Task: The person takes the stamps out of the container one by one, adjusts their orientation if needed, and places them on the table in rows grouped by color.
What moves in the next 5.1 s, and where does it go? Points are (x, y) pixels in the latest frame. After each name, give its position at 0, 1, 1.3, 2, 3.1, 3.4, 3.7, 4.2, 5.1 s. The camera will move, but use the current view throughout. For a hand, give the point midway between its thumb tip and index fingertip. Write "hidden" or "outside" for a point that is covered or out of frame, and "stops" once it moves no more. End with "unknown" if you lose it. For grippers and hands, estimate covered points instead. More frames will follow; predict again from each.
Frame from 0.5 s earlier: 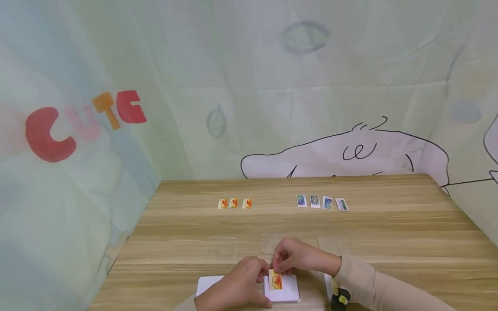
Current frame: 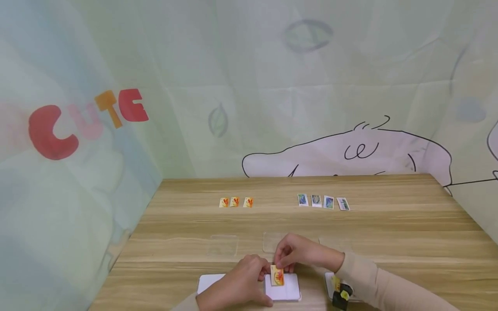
orange and yellow stamp: (277, 276) (278, 258) (277, 248) (274, 240) (271, 228) (271, 226) (269, 222) (267, 218) (266, 211)
right hand: (266, 262) (268, 246) (267, 237) (265, 230) (263, 220) (262, 217) (261, 214) (260, 210) (258, 204)

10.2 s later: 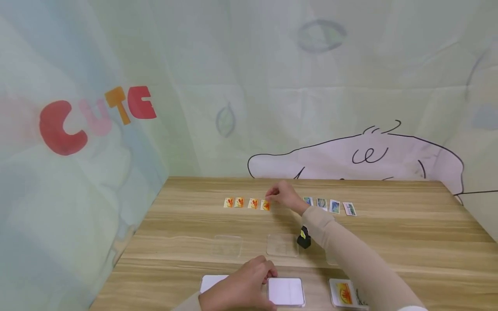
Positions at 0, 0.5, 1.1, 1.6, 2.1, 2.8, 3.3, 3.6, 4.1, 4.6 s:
left hand: (267, 292) (272, 286) (281, 282) (292, 280) (300, 283) (312, 284) (323, 282) (329, 286) (332, 285) (333, 286)
right hand: (258, 197) (259, 200) (261, 205) (272, 213) (286, 221) (309, 230) (326, 235) (335, 240) (346, 251) (350, 261)

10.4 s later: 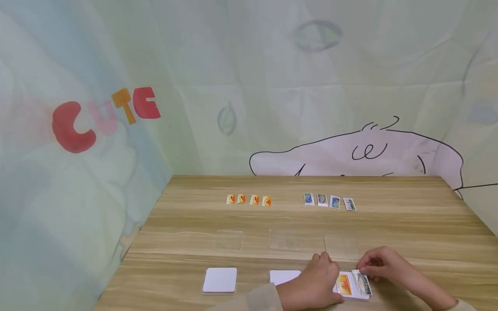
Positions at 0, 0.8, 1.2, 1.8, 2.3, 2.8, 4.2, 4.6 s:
gray-green stamp with oval picture: (363, 282) (363, 281) (363, 279) (365, 274) (366, 270) (369, 266) (371, 253) (372, 250)
right hand: (348, 268) (348, 265) (349, 264) (351, 260) (352, 256) (356, 252) (359, 241) (360, 239)

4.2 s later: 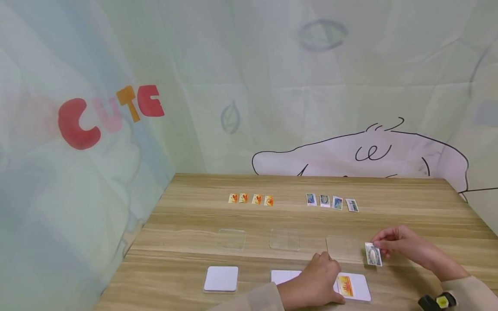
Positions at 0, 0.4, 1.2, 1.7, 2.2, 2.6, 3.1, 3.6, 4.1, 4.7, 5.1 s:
gray-green stamp with oval picture: (373, 255) (374, 252) (373, 247) (374, 245) (375, 242) (376, 239) (375, 234) (377, 228) (376, 224) (376, 221) (375, 218)
right hand: (361, 242) (362, 241) (362, 237) (362, 235) (364, 233) (364, 231) (364, 225) (365, 220) (364, 217) (364, 214) (364, 212)

